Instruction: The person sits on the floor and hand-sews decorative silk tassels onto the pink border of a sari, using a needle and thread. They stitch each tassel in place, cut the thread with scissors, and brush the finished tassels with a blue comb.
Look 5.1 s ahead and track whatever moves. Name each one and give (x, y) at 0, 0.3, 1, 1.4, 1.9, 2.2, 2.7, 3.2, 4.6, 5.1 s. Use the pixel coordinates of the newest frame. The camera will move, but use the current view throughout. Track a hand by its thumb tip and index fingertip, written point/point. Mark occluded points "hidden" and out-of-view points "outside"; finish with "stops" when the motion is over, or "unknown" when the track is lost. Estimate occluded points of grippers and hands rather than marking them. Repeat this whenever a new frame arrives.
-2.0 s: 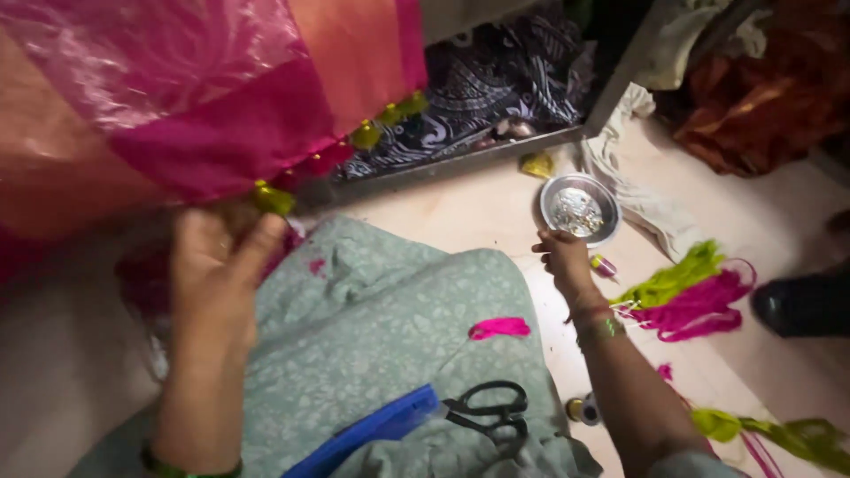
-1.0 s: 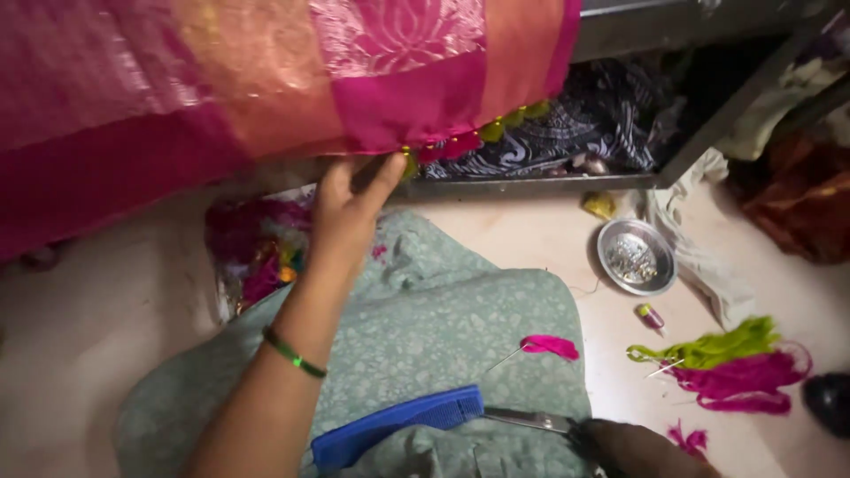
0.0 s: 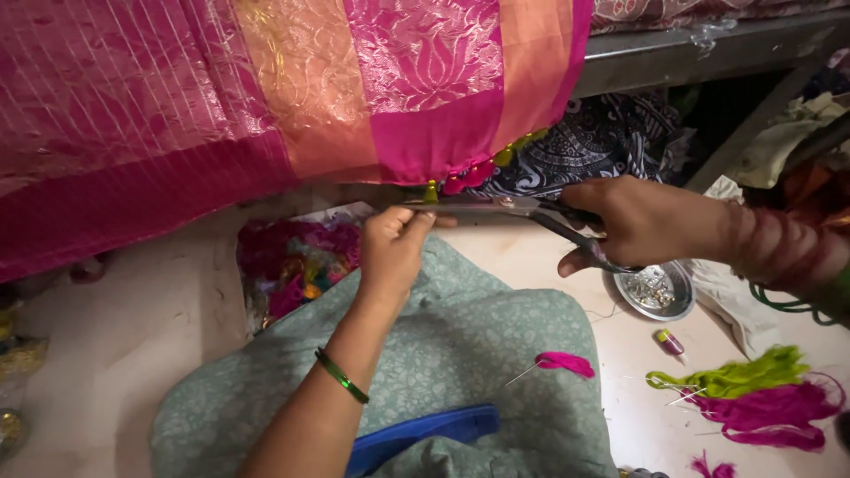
black-handled scissors: (531, 210) (545, 223) (518, 411) stops
blue plastic comb: (418, 433) (418, 433) (418, 433) (418, 433) (418, 433) (418, 433) (418, 433) (411, 412) (550, 308) (612, 295)
lime green silk thread bundle with needle: (704, 381) (704, 381) (704, 381) (695, 364) (684, 344) (714, 371) (565, 300) (374, 272) (517, 321) (519, 323)
left hand: (430, 210)/(446, 214) (432, 219)/(440, 223) (417, 163)/(430, 178) (428, 183)/(431, 191) (394, 263)/(406, 260) (375, 276)/(383, 274) (535, 312)/(546, 292) (356, 226)/(362, 213) (452, 343)/(457, 349) (445, 351)/(447, 358)
right hand: (563, 274)/(570, 223) (573, 280)/(587, 242) (572, 425)/(543, 409) (665, 354)/(657, 337) (618, 363)/(621, 352) (634, 356)/(637, 357) (578, 312)/(581, 298) (443, 400)/(435, 385) (603, 339)/(600, 322) (614, 323)/(615, 318)

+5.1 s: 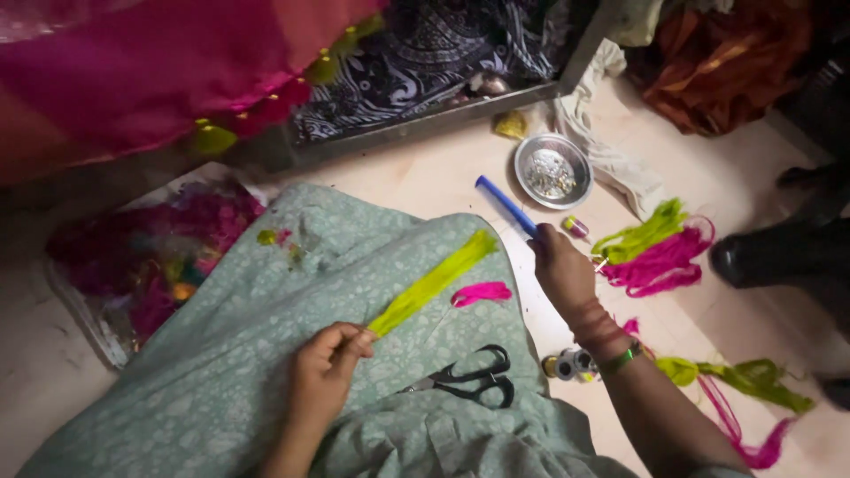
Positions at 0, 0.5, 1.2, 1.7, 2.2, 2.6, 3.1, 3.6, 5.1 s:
blue plastic comb: (521, 219) (473, 271) (490, 249) (266, 451) stops
lime green silk thread bundle with needle: (432, 283) (428, 290) (399, 291) (371, 296) (285, 235) (296, 252) hidden hidden (293, 22)
left hand: (361, 338)/(367, 343) (365, 346)/(367, 354) (321, 332)/(328, 330) (295, 233)/(275, 204) (255, 217)/(248, 234) (254, 238)/(250, 235) (219, 224)/(261, 245) (246, 215)/(279, 225) (216, 200)/(261, 206)
right hand: (529, 246)/(530, 240) (512, 285)/(501, 267) (518, 277)/(515, 265) (335, 225)/(327, 222) (306, 206)/(297, 220) (302, 214)/(296, 223) (262, 247)/(251, 242) (238, 225)/(222, 205) outside

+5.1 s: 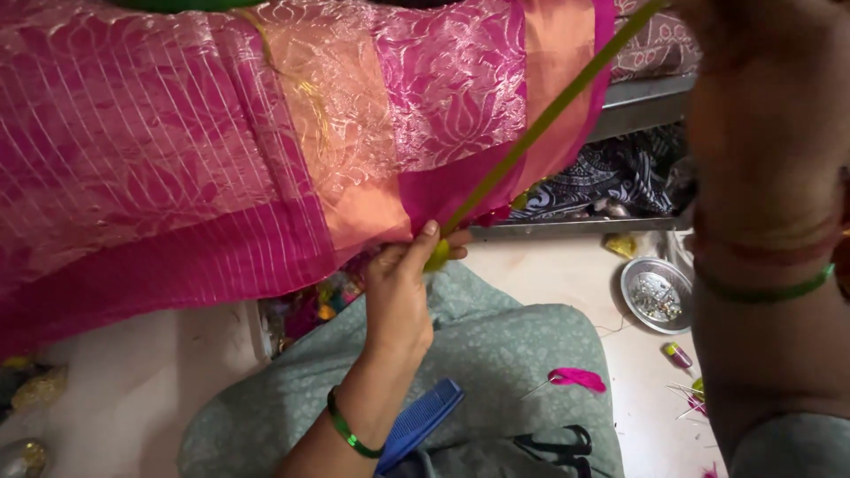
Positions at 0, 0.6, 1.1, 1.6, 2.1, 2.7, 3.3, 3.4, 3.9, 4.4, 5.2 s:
blue plastic comb: (412, 425) (412, 425) (412, 425) (412, 425) (406, 421) (540, 246) (537, 254) (539, 288) (480, 417) (430, 391) (430, 391)
lime green silk thread bundle with needle: (538, 130) (544, 292) (439, 293) (441, 268) (429, 271) (464, 303) (454, 282) (447, 270) (440, 274) (444, 299) (459, 293)
left hand: (430, 227)/(452, 238) (435, 261)/(442, 246) (438, 252)/(451, 249) (446, 227)/(445, 222) (450, 218)/(455, 224) (458, 232)/(467, 247) (452, 232)/(455, 249) (451, 229)/(461, 241) (449, 236)/(459, 251) (445, 280)/(453, 280) (466, 244)/(472, 240)
right hand: outside (781, 465)/(763, 452) (475, 266)/(449, 263) (455, 256)/(446, 252) (432, 425)/(411, 417) (536, 250)/(513, 233) (543, 260)/(510, 246) (525, 283)/(510, 296) (494, 424)/(471, 407) (443, 227)/(434, 240) (486, 131)/(495, 122)

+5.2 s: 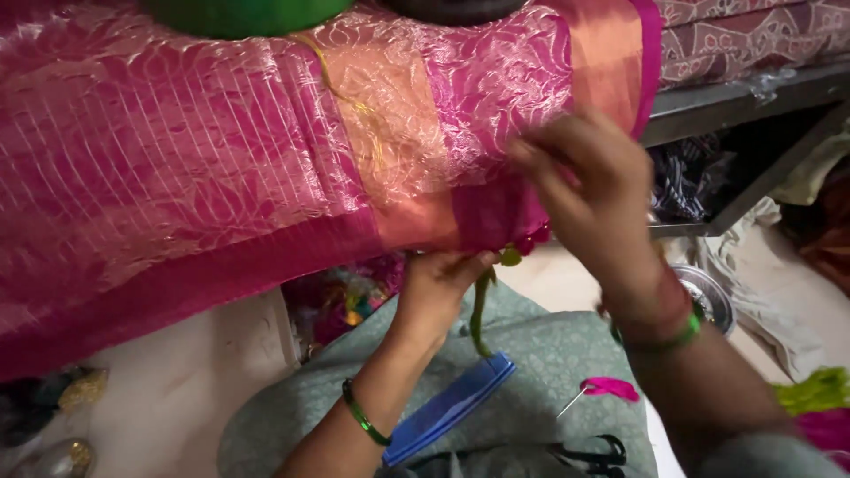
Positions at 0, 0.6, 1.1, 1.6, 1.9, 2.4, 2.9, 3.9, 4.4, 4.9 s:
lime green silk thread bundle with needle: (481, 305) (481, 284) (466, 278) (482, 316) (477, 311) (468, 303) hidden hidden (466, 300) (473, 289)
left hand: (489, 256)/(495, 253) (489, 256)/(497, 257) (454, 246)/(463, 249) (472, 263)/(483, 267) (481, 255)/(493, 264) (490, 275)/(493, 269) (457, 259)/(449, 247) (457, 266)/(452, 267) (471, 279)/(470, 270) (457, 272)/(454, 258)
right hand: (518, 148)/(527, 140) (523, 270)/(519, 265) (790, 298)/(792, 271) (496, 325)/(469, 279) (489, 325)/(490, 282) (516, 249)/(503, 235) (458, 246)/(441, 236) (454, 248)/(439, 244) (520, 265)/(516, 258) (448, 246)/(430, 244)

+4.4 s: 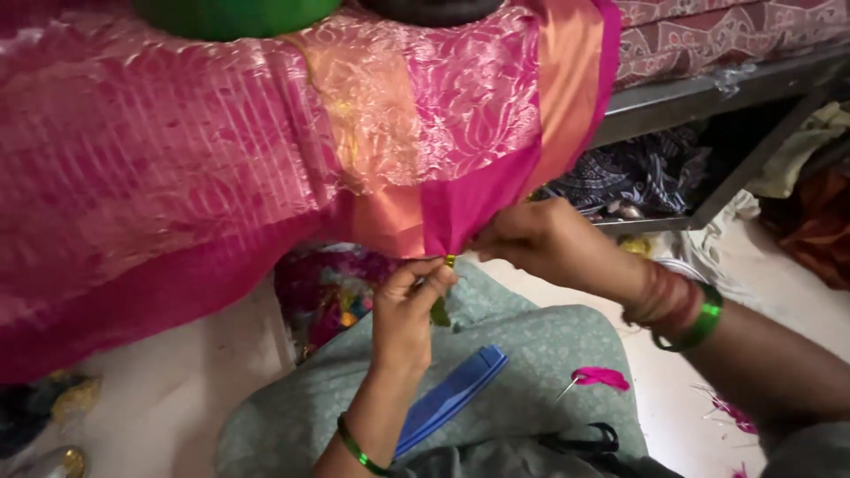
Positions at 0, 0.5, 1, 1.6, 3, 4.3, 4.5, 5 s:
lime green silk thread bundle with needle: (442, 292) (449, 280) (455, 267) (447, 286) hidden hidden (450, 278) (442, 274)
left hand: (446, 271)/(445, 263) (429, 264)/(424, 250) (453, 258)/(445, 252) (423, 253)/(413, 252) (438, 262)/(432, 254) (440, 273)/(441, 271) (446, 277)/(441, 278) (460, 290)/(453, 283)
right hand: (491, 254)/(486, 248) (418, 238)/(400, 236) (469, 244)/(461, 249) (458, 248)/(456, 254) (459, 259)/(447, 243) (460, 270)/(452, 256) (460, 247)/(459, 241) (462, 269)/(463, 262)

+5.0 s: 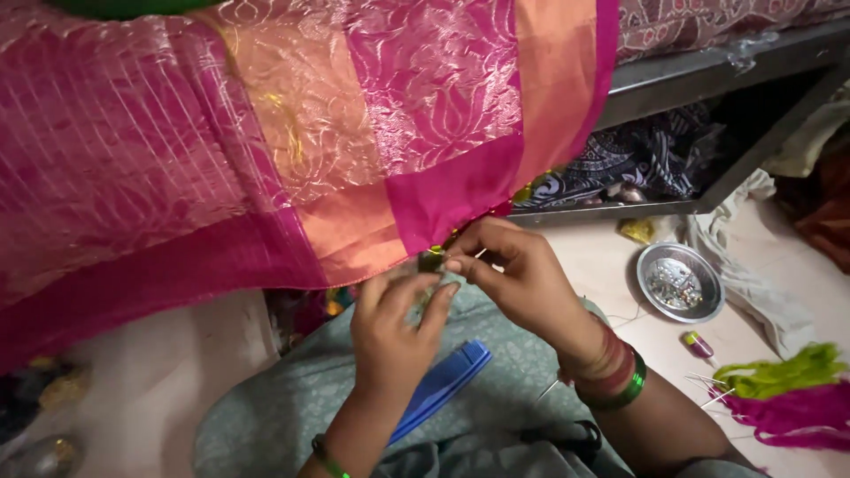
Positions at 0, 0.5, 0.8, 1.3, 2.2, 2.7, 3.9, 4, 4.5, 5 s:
black-handled scissors: (555, 438) (555, 438) (555, 438) (555, 438) hidden hidden (629, 468) (595, 407) (557, 332) (603, 287)
lime green silk thread bundle with needle: (430, 272) (447, 285) (442, 262) (447, 272) (447, 281) (437, 292) (435, 245) (428, 247) (432, 278) (427, 227)
left hand: (448, 290)/(440, 283) (421, 258)/(430, 247) (422, 239)/(420, 238) (451, 257)/(441, 247) (440, 261)/(436, 256) (418, 253)/(416, 252) (426, 243)/(419, 248) (426, 244)/(420, 244) (424, 264)/(421, 265) (434, 230)/(437, 228)
right hand: (451, 267)/(453, 260) (477, 256)/(467, 242) (484, 254)/(457, 245) (468, 239)/(462, 228) (459, 269)/(452, 251) (471, 256)/(476, 251) outside/(647, 473) (634, 475)/(624, 444) (583, 385)/(594, 374) (625, 352)/(634, 300)

